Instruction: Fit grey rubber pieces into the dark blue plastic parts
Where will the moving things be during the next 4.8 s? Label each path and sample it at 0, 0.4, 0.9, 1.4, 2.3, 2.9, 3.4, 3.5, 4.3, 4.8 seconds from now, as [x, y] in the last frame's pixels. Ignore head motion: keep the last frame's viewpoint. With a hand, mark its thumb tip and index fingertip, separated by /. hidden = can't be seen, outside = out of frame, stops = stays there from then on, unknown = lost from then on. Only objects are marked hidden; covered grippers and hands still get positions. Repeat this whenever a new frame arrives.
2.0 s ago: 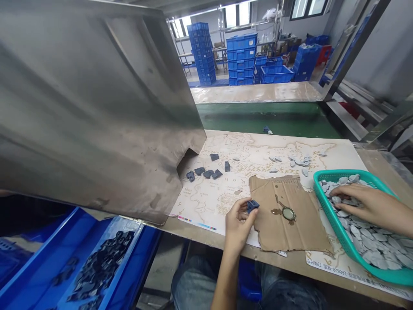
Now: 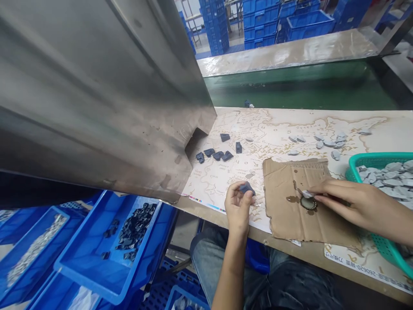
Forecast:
dark blue plastic part: [247, 189] [249, 188] [249, 186] [252, 191] [254, 192] [261, 194] [267, 197] stops
grey rubber piece: [307, 194] [297, 192] [297, 180] [301, 182] [310, 186] [312, 184] [316, 192] [317, 191] [315, 186] [316, 187]
left hand: [252, 188]/[244, 184] [254, 188]/[244, 186] [253, 188]/[244, 185] [261, 193]/[251, 186] [262, 193]/[254, 186] [268, 196]/[266, 189] [270, 198]/[273, 192] stops
right hand: [317, 197]/[304, 197] [310, 192]/[303, 190] [297, 184]/[299, 186] unknown

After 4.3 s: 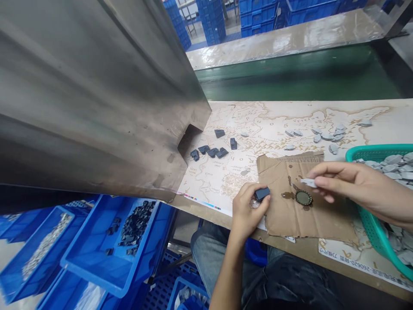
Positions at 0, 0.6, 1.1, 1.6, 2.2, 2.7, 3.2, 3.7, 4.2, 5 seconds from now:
grey rubber piece: [309, 183] [312, 182] [325, 193] [330, 202] [315, 207] [313, 179] [318, 184] [337, 190] [322, 171] [303, 183]
right hand: [305, 179]/[303, 184] [313, 177]/[318, 187] [326, 187]/[316, 193] [334, 204]/[324, 201] [312, 209]/[300, 202] [312, 180]/[312, 184] [313, 183]/[318, 186] [337, 184]/[332, 188] [317, 173]/[315, 172] [300, 187]/[293, 180]

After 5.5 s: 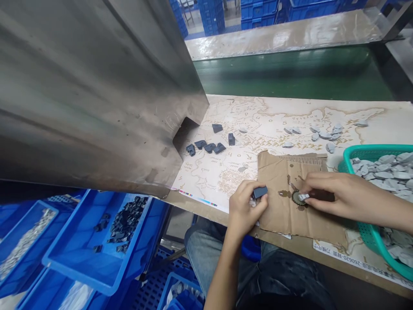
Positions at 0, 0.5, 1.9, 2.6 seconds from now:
dark blue plastic part: [260, 192] [261, 203] [293, 218] [297, 217]
grey rubber piece: [303, 197] [303, 194] [314, 217] [309, 214]
left hand: [261, 193]/[266, 188] [268, 208]/[261, 193] [295, 221]/[286, 226] [298, 222]/[297, 223]
right hand: [303, 198]/[303, 199] [301, 196]/[299, 197] [308, 223]/[306, 217] [301, 221]/[299, 220]

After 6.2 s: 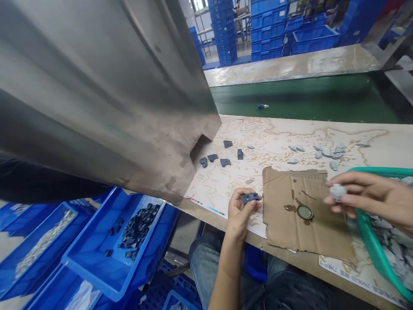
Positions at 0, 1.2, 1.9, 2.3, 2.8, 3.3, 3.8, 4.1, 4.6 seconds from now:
dark blue plastic part: [250, 198] [254, 199] [255, 199] [257, 201] [262, 205] [293, 211] [302, 213] [302, 212] [319, 172]
grey rubber piece: [338, 192] [309, 198] [305, 205] [299, 206] [302, 205] [313, 192] [322, 193] [318, 196] [337, 178]
left hand: [259, 199]/[248, 195] [262, 202]/[253, 199] [263, 202]/[255, 197] [267, 205]/[261, 199] [272, 210]/[264, 204] [304, 224]/[294, 216] [309, 231]/[298, 223] [311, 230]/[301, 228] [264, 162]/[261, 159]
right hand: [338, 199]/[322, 194] [317, 208]/[310, 204] [308, 214]/[305, 212] [310, 212]/[299, 212] [309, 210]/[306, 212] [319, 205]/[315, 209] [333, 227]/[315, 225] [327, 237]/[318, 220] [342, 188]/[337, 181]

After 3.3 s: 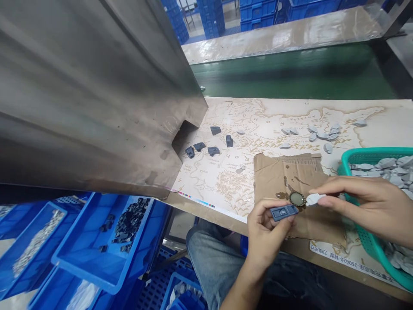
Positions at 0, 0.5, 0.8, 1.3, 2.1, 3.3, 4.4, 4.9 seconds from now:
dark blue plastic part: [283, 212] [296, 218] [296, 218] [319, 159] [292, 61] stops
grey rubber piece: hidden hidden hidden [343, 166] [304, 63] stops
dark blue plastic part: [229, 140] [229, 140] [229, 140] [229, 140] [233, 136] [269, 169] [247, 179] [258, 189]
grey rubber piece: hidden hidden hidden hidden hidden [350, 195] [294, 199] [284, 191]
left hand: [297, 214]/[286, 205] [301, 222]/[290, 212] [304, 221]/[293, 217] [253, 148]/[251, 145] [233, 141]/[232, 138] [280, 173]/[274, 162] [252, 179]/[258, 172] [272, 187]/[261, 189]
right hand: [314, 194]/[308, 197] [329, 220]/[309, 216] [321, 227]/[313, 216] [339, 172]/[333, 164] unknown

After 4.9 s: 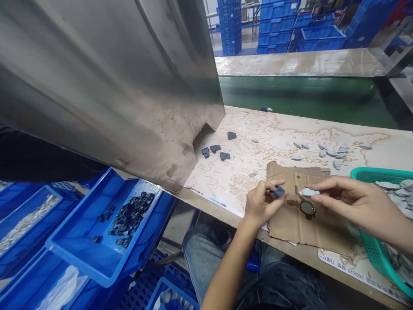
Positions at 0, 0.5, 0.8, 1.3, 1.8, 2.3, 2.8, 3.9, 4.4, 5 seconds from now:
dark blue plastic part: [277, 192] [285, 201] [287, 200] [287, 203] [301, 147] [328, 109] stops
grey rubber piece: [309, 192] [300, 199] [298, 199] [294, 202] [313, 146] [336, 110] stops
dark blue plastic part: [225, 156] [225, 156] [225, 156] [225, 156] [229, 156] [233, 155] [265, 182] [267, 195] [267, 195] [285, 209]
grey rubber piece: hidden hidden hidden hidden hidden hidden hidden [369, 193] [311, 208] [319, 201]
left hand: [287, 193]/[276, 194] [287, 196]/[285, 202] [288, 196]/[286, 200] [280, 196]/[284, 204] [246, 155]/[245, 148] [230, 158]/[234, 151] [265, 185]/[265, 177] [268, 198]/[271, 192] [269, 197]/[270, 190] [291, 212]/[284, 202]
right hand: [308, 196]/[310, 195] [300, 203]/[297, 204] [298, 201]/[295, 203] [294, 206]/[294, 205] [308, 151]/[307, 149] [342, 117]/[345, 114] [397, 191]/[386, 192] [374, 187]/[364, 194] [317, 209]/[305, 209] [326, 203]/[312, 199]

